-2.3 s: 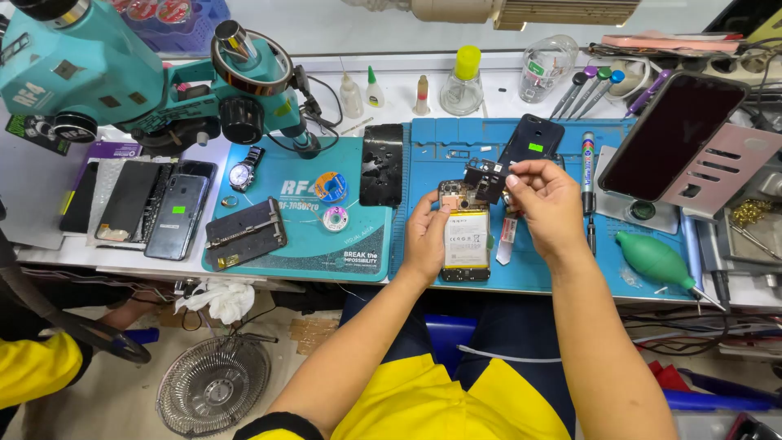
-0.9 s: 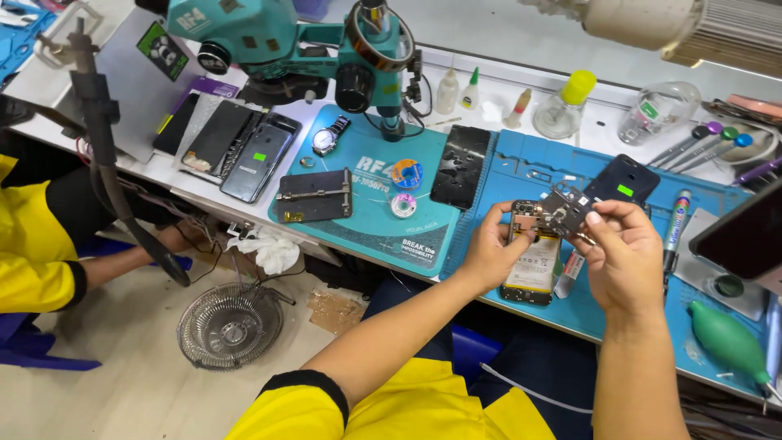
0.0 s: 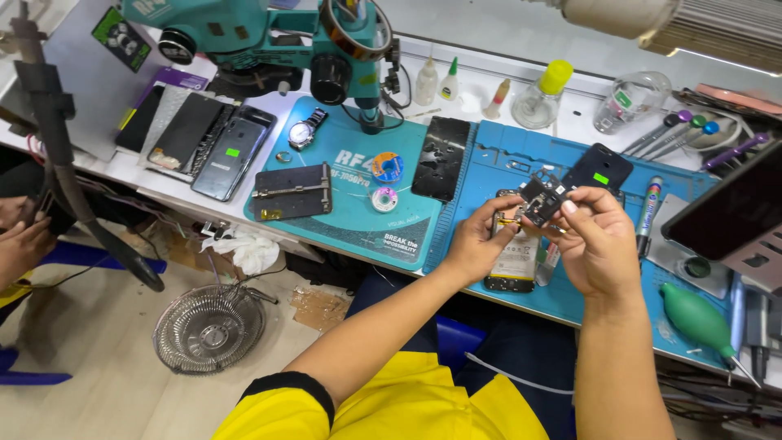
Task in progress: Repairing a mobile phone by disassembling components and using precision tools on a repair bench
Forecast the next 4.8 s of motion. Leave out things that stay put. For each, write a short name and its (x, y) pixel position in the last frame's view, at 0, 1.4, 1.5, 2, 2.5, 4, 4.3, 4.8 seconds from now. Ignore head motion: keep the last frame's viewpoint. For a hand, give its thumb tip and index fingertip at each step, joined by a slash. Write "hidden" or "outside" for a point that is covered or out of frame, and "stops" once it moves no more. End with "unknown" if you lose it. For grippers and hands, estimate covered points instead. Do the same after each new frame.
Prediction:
small black motherboard cover: (541, 199) (531, 199) (529, 204) (530, 211) (527, 212) (523, 217) (527, 217) (529, 220)
left hand: (516, 226)/(521, 200) (517, 230)/(523, 225) (515, 231)/(522, 224) (522, 232)/(525, 216) (505, 221)/(514, 186) (513, 221)/(526, 191) (506, 222)/(520, 191) (513, 225)/(525, 197)
right hand: (565, 206)/(574, 198) (558, 204)/(562, 195) (553, 205)/(559, 195) (556, 211)/(558, 198) (554, 210)/(558, 201) (550, 215)/(549, 205) stops

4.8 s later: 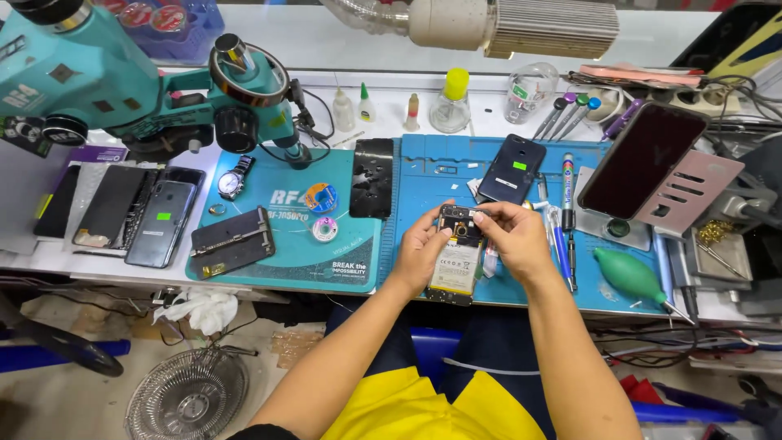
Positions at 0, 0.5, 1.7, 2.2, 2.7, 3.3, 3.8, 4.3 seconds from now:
opened phone with exposed battery: (457, 254) (455, 254) (454, 249) (455, 250) (454, 247) (449, 240) (446, 239) (451, 244)
small black motherboard cover: (461, 224) (460, 223) (454, 215) (455, 218) (452, 214) (448, 208) stops
left hand: (447, 232)/(453, 203) (448, 227)/(456, 207) (440, 223)/(446, 203) (441, 223)/(447, 202) (435, 221)/(442, 202) stops
right hand: (473, 214)/(474, 208) (471, 211)/(472, 210) (470, 210)/(471, 201) (476, 205)/(473, 200) (497, 213)/(489, 204) (458, 225)/(468, 215) (447, 220)/(450, 211) (452, 219)/(452, 220)

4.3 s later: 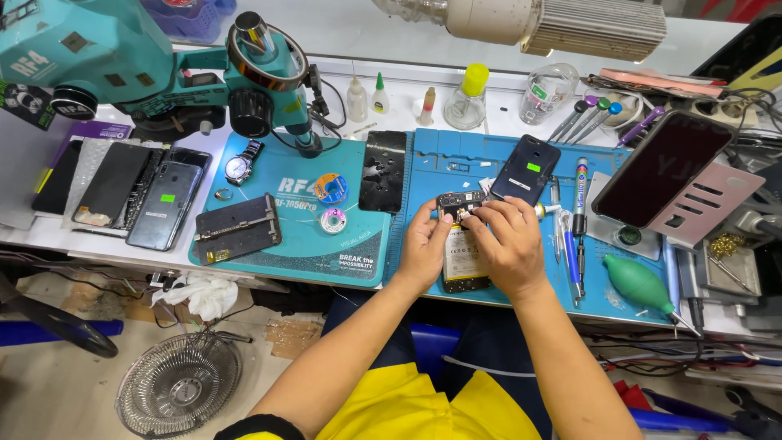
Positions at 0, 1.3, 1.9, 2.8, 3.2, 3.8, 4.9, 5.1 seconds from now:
smartphone in black case: (661, 169) (661, 169) (661, 169) (661, 169) (661, 169) (669, 166) outside outside
right hand: (465, 217)/(465, 218) (465, 220)/(466, 219) (466, 219)/(465, 220) (469, 220)/(468, 220) (470, 219)/(466, 216) (605, 180)/(695, 169) unknown

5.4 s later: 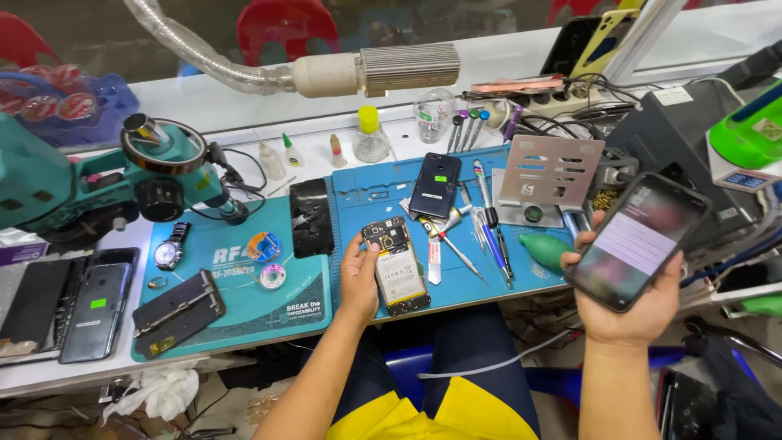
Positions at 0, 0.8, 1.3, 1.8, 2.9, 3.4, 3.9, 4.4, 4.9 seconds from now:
smartphone in black case: (637, 242) (555, 210) (558, 225) (557, 227) (560, 228) (561, 222) (565, 213) (570, 210) (571, 215)
right hand: (684, 251)/(637, 212) (543, 250)/(563, 200) (574, 233)/(576, 220) (544, 243)/(568, 224) (553, 257)/(572, 228) (562, 274)/(573, 213) (558, 256)/(576, 212) (567, 236)/(578, 218) (558, 237)/(579, 219)

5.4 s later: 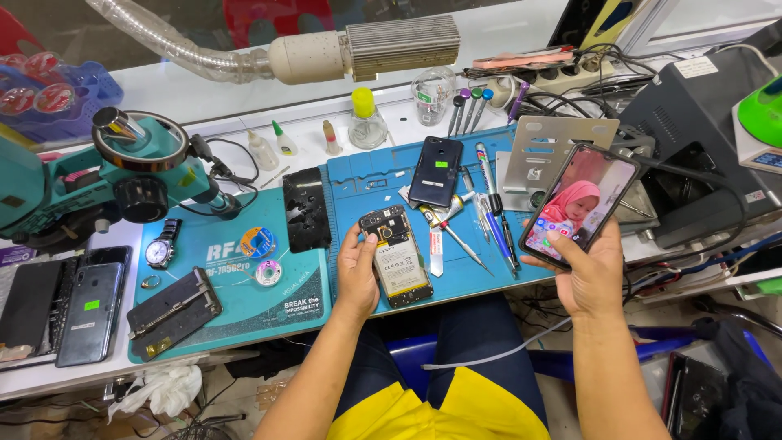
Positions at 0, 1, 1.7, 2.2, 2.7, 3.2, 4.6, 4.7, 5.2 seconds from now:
opened phone with exposed battery: (395, 257) (396, 256) (400, 256) (401, 255) (398, 254) (400, 254) (371, 249) (361, 249) (368, 254)
small black motherboard cover: (385, 224) (386, 223) (391, 226) (390, 224) (389, 223) (392, 222) (354, 217) (343, 218) (352, 224)
silver screwdriver with red cap: (457, 241) (457, 241) (457, 241) (457, 241) (457, 241) hidden (452, 236) (458, 220) (615, 245)
left hand: (373, 236)/(371, 217) (373, 236)/(373, 220) (377, 237)/(376, 217) (379, 236)/(379, 217) (377, 235)/(377, 217) (378, 231)/(379, 211) (342, 233)/(333, 211) (330, 235)/(314, 213) (335, 239)/(310, 217)
right hand: (555, 231)/(587, 204) (610, 228)/(592, 199) unknown

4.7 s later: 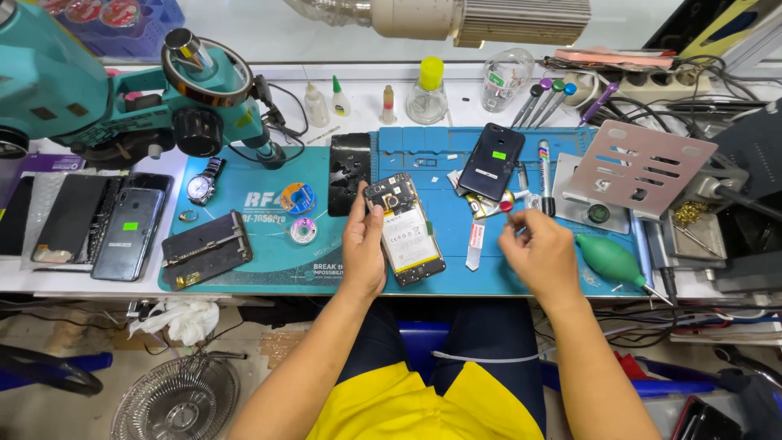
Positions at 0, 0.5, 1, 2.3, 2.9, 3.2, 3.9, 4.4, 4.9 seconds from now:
opened phone with exposed battery: (404, 230) (411, 236) (411, 228) (459, 236) (460, 239) stops
small black motherboard cover: (392, 194) (401, 202) (398, 194) (452, 199) (457, 204) stops
silver screwdriver with red cap: (513, 220) (716, 291) (522, 223) (506, 223) (507, 226) (509, 230) (514, 228) (510, 230) (506, 232)
left hand: (377, 209)/(363, 182) (381, 214)/(358, 186) (383, 207)/(360, 178) (454, 219)/(460, 217) (463, 230)/(462, 229) (466, 235)/(466, 236) (458, 224)/(464, 230) (458, 225)/(462, 231) (467, 235)/(466, 220)
right hand: (506, 227)/(512, 221) (739, 298)/outside (521, 223)/(544, 217) (514, 220)/(537, 216) (506, 223)/(527, 204) (508, 230)/(534, 192) (506, 226)/(542, 207) (502, 227)/(534, 210) (493, 227)/(530, 213)

